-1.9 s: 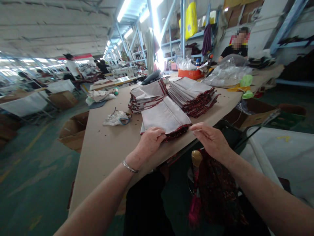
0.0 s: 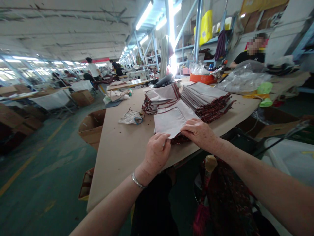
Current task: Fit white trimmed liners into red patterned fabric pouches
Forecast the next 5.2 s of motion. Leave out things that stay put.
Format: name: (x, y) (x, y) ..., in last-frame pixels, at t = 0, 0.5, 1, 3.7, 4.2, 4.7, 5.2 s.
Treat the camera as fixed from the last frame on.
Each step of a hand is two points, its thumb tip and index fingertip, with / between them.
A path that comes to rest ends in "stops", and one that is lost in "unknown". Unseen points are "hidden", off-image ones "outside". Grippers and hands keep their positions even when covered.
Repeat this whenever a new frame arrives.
red patterned pouch with white lining: (171, 123) (171, 123) (166, 123) (207, 162) (202, 170) (205, 154) (249, 105)
left hand: (169, 140)/(172, 136) (167, 142)/(170, 138) (165, 141)/(170, 142) (191, 148)/(188, 143) (202, 167)/(202, 167) (193, 148)/(192, 151) (176, 118)/(176, 118)
right hand: (181, 132)/(182, 134) (181, 133)/(181, 135) (174, 139)/(171, 140) (213, 163)/(209, 162) unknown

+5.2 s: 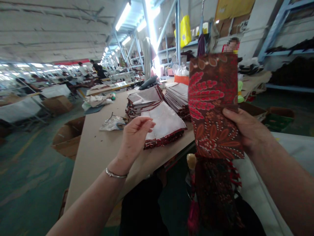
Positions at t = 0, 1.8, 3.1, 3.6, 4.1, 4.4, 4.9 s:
red patterned pouch with white lining: (215, 106) (212, 196) stops
red patterned pouch with white lining: (164, 122) (160, 116) (191, 209) (195, 161) (196, 166) (181, 161) (185, 158)
left hand: (152, 124)/(153, 122) (157, 124)/(159, 124) (193, 201)/(186, 210) (187, 155)/(185, 158) unknown
right hand: (216, 116)/(212, 111) (218, 160)/(200, 149) (204, 207)/(199, 220) (194, 153)/(192, 154) (196, 162)/(190, 161) (195, 160)/(191, 161) (197, 167)/(193, 158)

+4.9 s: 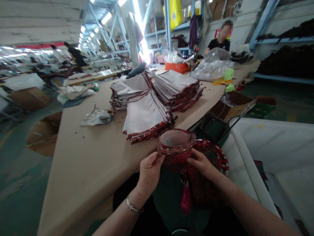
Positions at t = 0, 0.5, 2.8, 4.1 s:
red patterned pouch with white lining: (176, 149) (215, 140) (203, 186) (203, 186)
red patterned pouch with white lining: (144, 115) (144, 115) (184, 150) (175, 153)
left hand: (166, 156)/(169, 154) (128, 137)/(130, 133) (177, 148)/(176, 150) (171, 163)/(171, 164)
right hand: (188, 158)/(185, 149) (211, 133)/(208, 135) (191, 138)/(186, 142) (185, 157)/(184, 161)

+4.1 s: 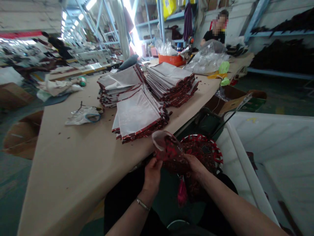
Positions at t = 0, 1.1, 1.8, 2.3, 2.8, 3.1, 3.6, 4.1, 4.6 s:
red patterned pouch with white lining: (169, 151) hidden (200, 188) stops
red patterned pouch with white lining: (138, 113) (138, 113) (131, 112) (141, 129) (173, 198) (182, 144) (181, 157) (182, 158) (170, 158)
left hand: (166, 162)/(166, 163) (126, 143)/(127, 137) (120, 133)/(125, 133) (114, 146)/(112, 146) (173, 191)/(167, 200) (172, 149)/(170, 148) (176, 155)/(176, 160) unknown

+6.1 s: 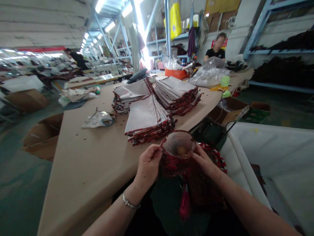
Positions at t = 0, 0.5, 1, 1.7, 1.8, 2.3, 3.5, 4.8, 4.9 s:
red patterned pouch with white lining: (177, 154) (217, 131) (203, 176) (203, 184) stops
red patterned pouch with white lining: (142, 115) (142, 115) (142, 115) (142, 115) (143, 115) (134, 115) (197, 182) (176, 164) (176, 165)
left hand: (163, 150)/(163, 152) (120, 124)/(120, 124) (126, 133)/(130, 131) (125, 135)/(129, 131) (125, 133)/(130, 131) (121, 130)/(126, 130) (186, 170)/(182, 172) (169, 167)/(169, 169) (168, 168)/(168, 169)
right hand: (191, 154)/(187, 145) (213, 130)/(205, 133) (212, 165)/(211, 161) (175, 145)/(170, 145) (173, 144)/(168, 145) (144, 123)/(141, 125) (231, 157)/(198, 164) (190, 162)/(187, 164) (190, 164)/(188, 161)

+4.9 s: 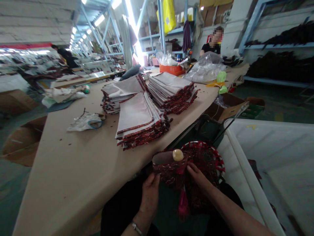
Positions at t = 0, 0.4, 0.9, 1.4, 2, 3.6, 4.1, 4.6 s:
red patterned pouch with white lining: (170, 170) (178, 136) (200, 173) (196, 189) stops
red patterned pouch with white lining: (135, 113) (135, 113) (135, 113) (134, 114) (126, 115) (181, 152) (183, 162) (169, 167)
left hand: (162, 174)/(162, 174) (156, 152)/(158, 148) (118, 135)/(120, 130) (121, 135)/(123, 131) (114, 132)/(120, 132) (168, 148)/(169, 147) (170, 164)/(174, 163) (166, 169)/(166, 167)
right hand: (187, 167)/(184, 163) (193, 134)/(189, 130) (205, 163)/(205, 161) (186, 142)/(184, 140) (124, 130)/(122, 129) (188, 138)/(183, 140) (182, 165)/(179, 169) (184, 163)/(183, 167)

